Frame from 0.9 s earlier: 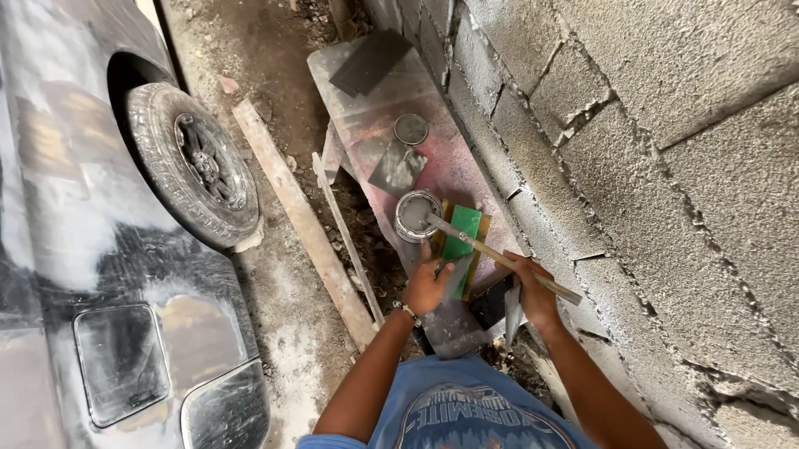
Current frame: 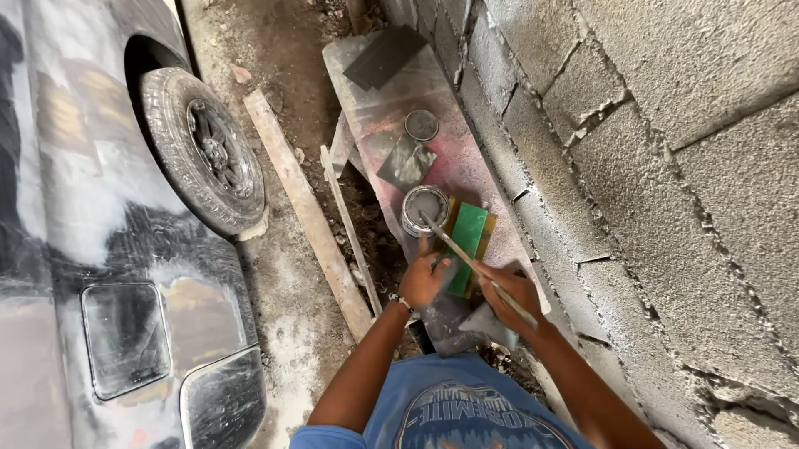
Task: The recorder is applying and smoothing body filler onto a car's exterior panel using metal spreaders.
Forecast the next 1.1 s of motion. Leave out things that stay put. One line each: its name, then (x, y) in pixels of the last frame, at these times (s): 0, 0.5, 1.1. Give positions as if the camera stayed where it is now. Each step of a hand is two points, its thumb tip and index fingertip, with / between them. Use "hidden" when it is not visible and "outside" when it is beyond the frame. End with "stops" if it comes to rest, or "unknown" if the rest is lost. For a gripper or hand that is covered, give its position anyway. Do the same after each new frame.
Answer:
long stirring stick: (479, 271) (476, 266) (497, 258)
right hand: (482, 280)/(478, 261) (475, 274)/(470, 255) (490, 262)/(485, 249)

